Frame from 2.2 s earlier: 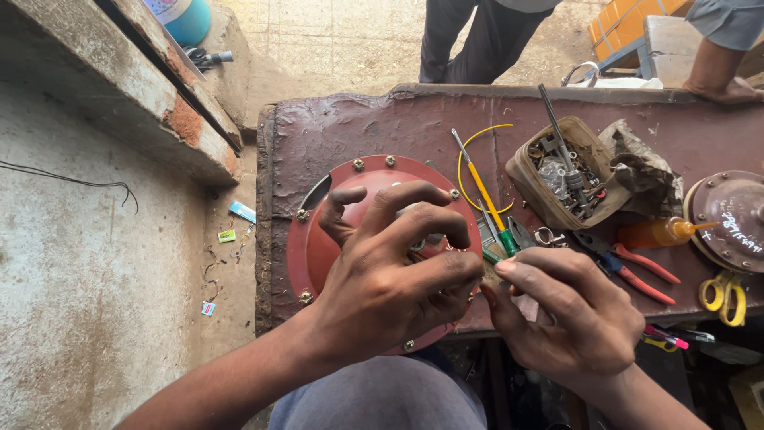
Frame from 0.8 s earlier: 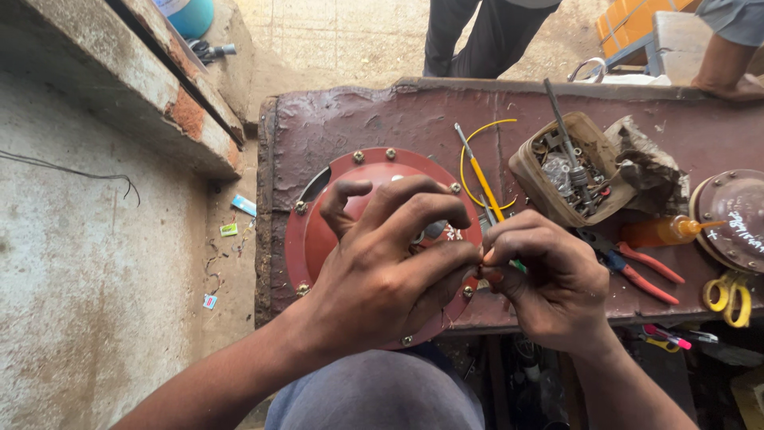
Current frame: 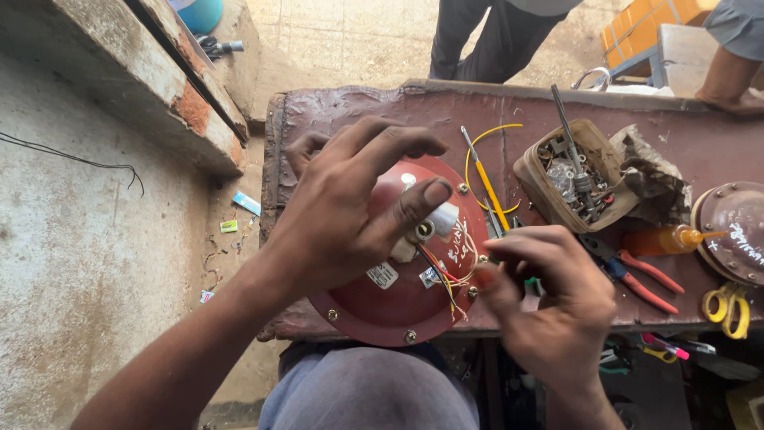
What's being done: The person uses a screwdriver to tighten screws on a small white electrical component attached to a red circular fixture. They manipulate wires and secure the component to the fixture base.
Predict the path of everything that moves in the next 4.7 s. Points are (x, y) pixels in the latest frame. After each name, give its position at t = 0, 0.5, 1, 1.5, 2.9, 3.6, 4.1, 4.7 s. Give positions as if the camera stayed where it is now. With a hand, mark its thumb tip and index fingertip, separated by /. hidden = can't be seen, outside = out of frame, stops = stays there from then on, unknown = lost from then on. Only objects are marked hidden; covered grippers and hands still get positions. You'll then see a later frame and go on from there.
bunch of thin coloured motor wires: (452, 277) (453, 267) (463, 256) (434, 282) (513, 243) (510, 241) (515, 237) (514, 224)
left hand: (443, 196)/(432, 155) (416, 197)/(417, 179) (444, 196)/(433, 163) (541, 222)/(519, 224) (511, 255)/(505, 241) (521, 260)/(502, 224) (514, 235)/(509, 218) (529, 219)/(524, 218)
right hand: (482, 262)/(497, 236) (488, 252)/(477, 247) (535, 254)/(520, 235) (602, 233)/(592, 215) (521, 260)/(542, 246) (522, 234)/(531, 232) (517, 255)/(556, 232) (463, 306)/(495, 275)

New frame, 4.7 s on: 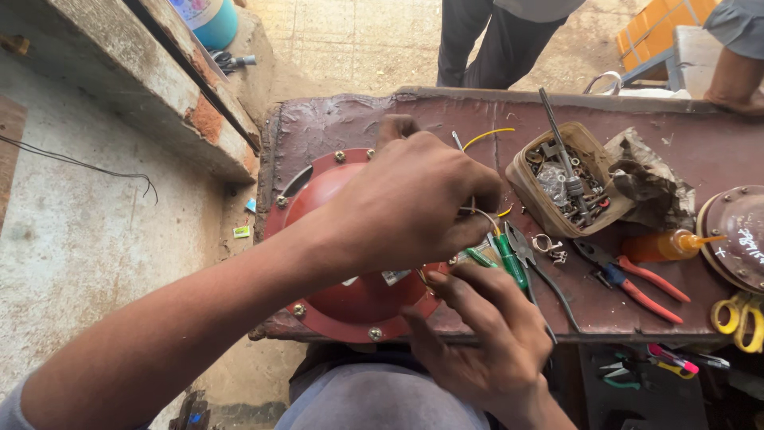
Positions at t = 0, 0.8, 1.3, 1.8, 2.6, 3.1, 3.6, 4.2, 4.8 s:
bunch of thin coloured motor wires: (472, 227) (473, 212) (416, 253) (427, 269) (437, 256) (455, 248) (446, 246) (441, 251) (453, 241)
left hand: (485, 222)/(482, 221) (484, 210)/(484, 205) (435, 234)/(462, 246) (442, 255)/(424, 243) (427, 256)/(437, 242) (432, 248)/(436, 235) (425, 240)/(424, 237) stops
right hand: (416, 308)/(444, 276) (430, 273)/(442, 257) (437, 266)/(459, 254) (450, 263)/(470, 257) (462, 250)/(478, 240) (477, 250)/(478, 236) (468, 251)/(472, 236) stops

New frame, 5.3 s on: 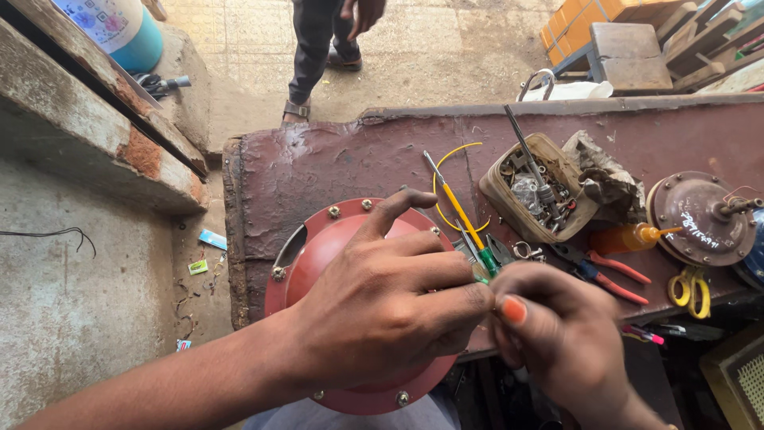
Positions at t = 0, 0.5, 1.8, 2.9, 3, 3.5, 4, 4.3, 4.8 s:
bunch of thin coloured motor wires: (492, 302) (492, 304) (450, 323) (494, 313) (490, 313) (489, 312) (490, 312) (499, 312) (486, 311)
left hand: (471, 321)/(479, 311) (473, 323)/(476, 311) (471, 264)/(481, 256) (475, 321)/(463, 303) (474, 319)/(463, 304) (474, 316)/(501, 281) (472, 322)/(479, 300) (468, 325)/(466, 307) (466, 325)/(473, 296)
right hand: (505, 307)/(506, 297) (501, 304)/(514, 292) (529, 270)/(538, 255) (493, 309)/(504, 305) (493, 314)/(503, 311) (512, 310)/(488, 292) (515, 298)/(484, 293) (489, 312)/(527, 306) (499, 309)/(489, 300)

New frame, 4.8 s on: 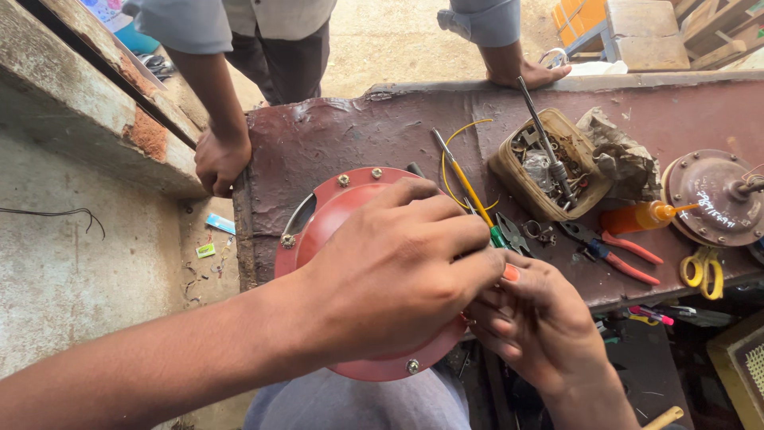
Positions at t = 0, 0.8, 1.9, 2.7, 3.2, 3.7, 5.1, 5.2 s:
bunch of thin coloured motor wires: (493, 283) (500, 280) (498, 283) (506, 279) (503, 281) (502, 283) (460, 278) (461, 278)
left hand: (472, 294)/(480, 265) (478, 282)/(488, 266) (474, 285)/(495, 263) (478, 289)/(498, 264) (482, 290)/(498, 268) (482, 286)/(499, 266) (469, 308)/(486, 291) (482, 294)/(502, 281)
right hand: (506, 283)/(495, 275) (496, 279)/(525, 273) (503, 270)/(519, 258) (505, 286)/(529, 274) (511, 283)/(530, 270) (509, 276)/(531, 276) (497, 300)/(506, 290) (494, 299)/(507, 286)

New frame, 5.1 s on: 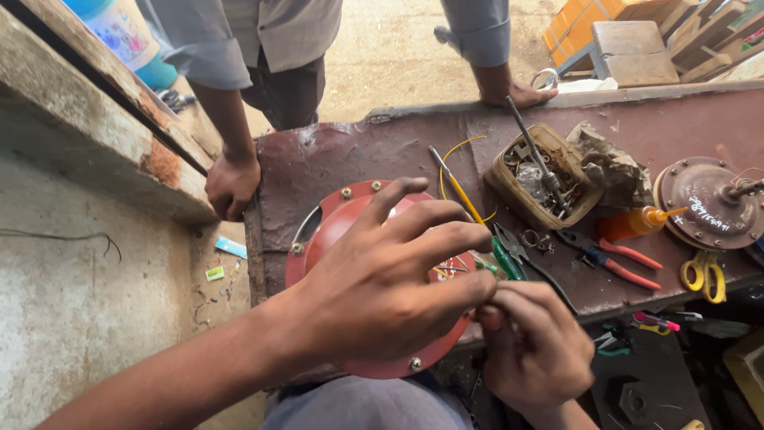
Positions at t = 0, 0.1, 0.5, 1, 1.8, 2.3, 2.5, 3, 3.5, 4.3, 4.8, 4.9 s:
red round fan motor housing: (382, 279) (382, 279) (382, 279) (382, 279) (382, 279) (382, 279) (382, 279) (382, 279) (382, 279) (382, 279) (403, 261) (403, 262)
bunch of thin coloured motor wires: (454, 275) (454, 275) (468, 269) (482, 292) (481, 284) (473, 282) (454, 271) (446, 279) (455, 284) (455, 272) (455, 261) (455, 260)
left hand: (462, 301)/(477, 283) (473, 287)/(491, 274) (469, 286)/(484, 274) (470, 293)/(481, 280) (472, 285)/(476, 274) (442, 293)/(459, 270) (426, 298)/(441, 279) (408, 311)/(377, 239) (416, 342)/(419, 311) (419, 327)/(418, 308) (414, 295)/(412, 238) (412, 295)/(412, 238)
right hand: (491, 296)/(499, 286) (488, 295)/(500, 282) (487, 289)/(505, 277) (491, 294)/(502, 289) (523, 291)/(519, 287) (480, 299)/(503, 279) (488, 306)/(501, 266) (449, 304)/(473, 274) (432, 334)/(433, 305) (441, 310)/(437, 285) (433, 298)/(445, 256) (429, 299)/(441, 258)

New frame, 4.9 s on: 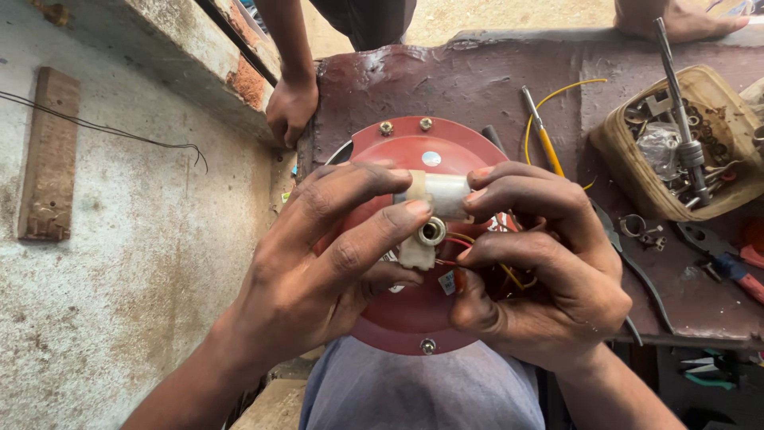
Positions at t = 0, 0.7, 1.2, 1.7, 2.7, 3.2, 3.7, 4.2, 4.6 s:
red round fan motor housing: (424, 235) (411, 244) (420, 237) (435, 235) (431, 222) (431, 221) (429, 226) (427, 236) (421, 245)
small green-handled screwdriver: (547, 250) (547, 250) (579, 248) (499, 329) (514, 317) (523, 308) (517, 300) (491, 331) (480, 339)
bunch of thin coloured motor wires: (477, 253) (516, 177) (516, 177) (516, 177) (516, 177) (516, 177) (516, 177) (491, 241) (491, 248)
left hand: (421, 280)/(423, 211) (409, 280)/(411, 199) (426, 265)/(482, 205) (437, 274)/(490, 214) (441, 253)/(485, 182) (443, 253)/(491, 185) (443, 253)/(483, 159) (409, 274)/(483, 203) (409, 280)/(478, 213)
right hand: (434, 293)/(469, 243) (615, 191)/(627, 170) (577, 275)/(603, 246) (488, 328)/(516, 302) (478, 306)/(520, 275) (497, 308)/(531, 294) (504, 310)/(501, 278) (461, 298)/(470, 249) (448, 270)/(467, 244)

